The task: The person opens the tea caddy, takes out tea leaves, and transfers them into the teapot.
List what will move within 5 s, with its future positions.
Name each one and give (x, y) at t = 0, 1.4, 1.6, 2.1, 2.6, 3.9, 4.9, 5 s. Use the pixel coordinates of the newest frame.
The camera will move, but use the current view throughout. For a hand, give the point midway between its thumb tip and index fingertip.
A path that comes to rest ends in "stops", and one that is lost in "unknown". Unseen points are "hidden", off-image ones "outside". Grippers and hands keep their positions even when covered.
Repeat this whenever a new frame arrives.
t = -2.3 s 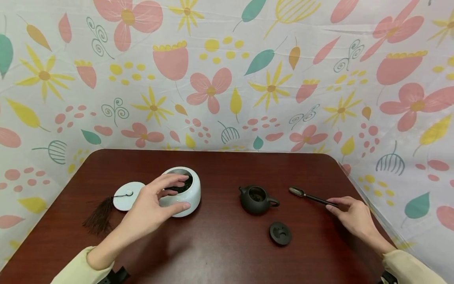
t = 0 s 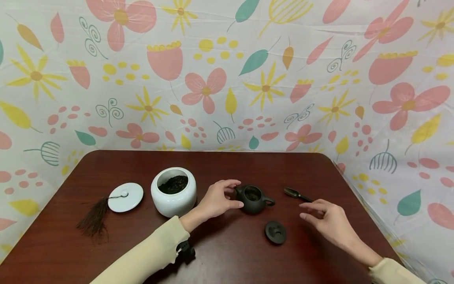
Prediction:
dark round teapot lid: (275, 232) (276, 232) (276, 232) (275, 231) (272, 218) (253, 193) stops
right hand: (308, 211) (282, 230) (281, 231) (281, 231) (277, 218) (259, 191) stops

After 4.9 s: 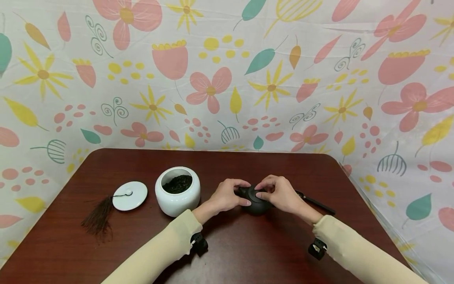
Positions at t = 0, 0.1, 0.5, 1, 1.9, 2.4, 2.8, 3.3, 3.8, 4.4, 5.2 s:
left hand: (258, 195) (259, 195) (256, 191) (251, 191) (202, 201) (160, 190) (139, 184) (136, 187) (137, 193) (138, 195) (136, 184)
right hand: (263, 193) (264, 193) (265, 190) (260, 193) (236, 194) (225, 190) (215, 189) (205, 188) (201, 185) stops

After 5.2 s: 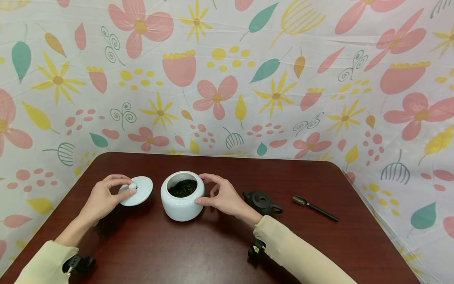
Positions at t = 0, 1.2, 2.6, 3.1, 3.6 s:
white tea caddy lid with tassel: (135, 191) (164, 183) (183, 181) stops
left hand: (142, 187) (172, 180) (191, 179) stops

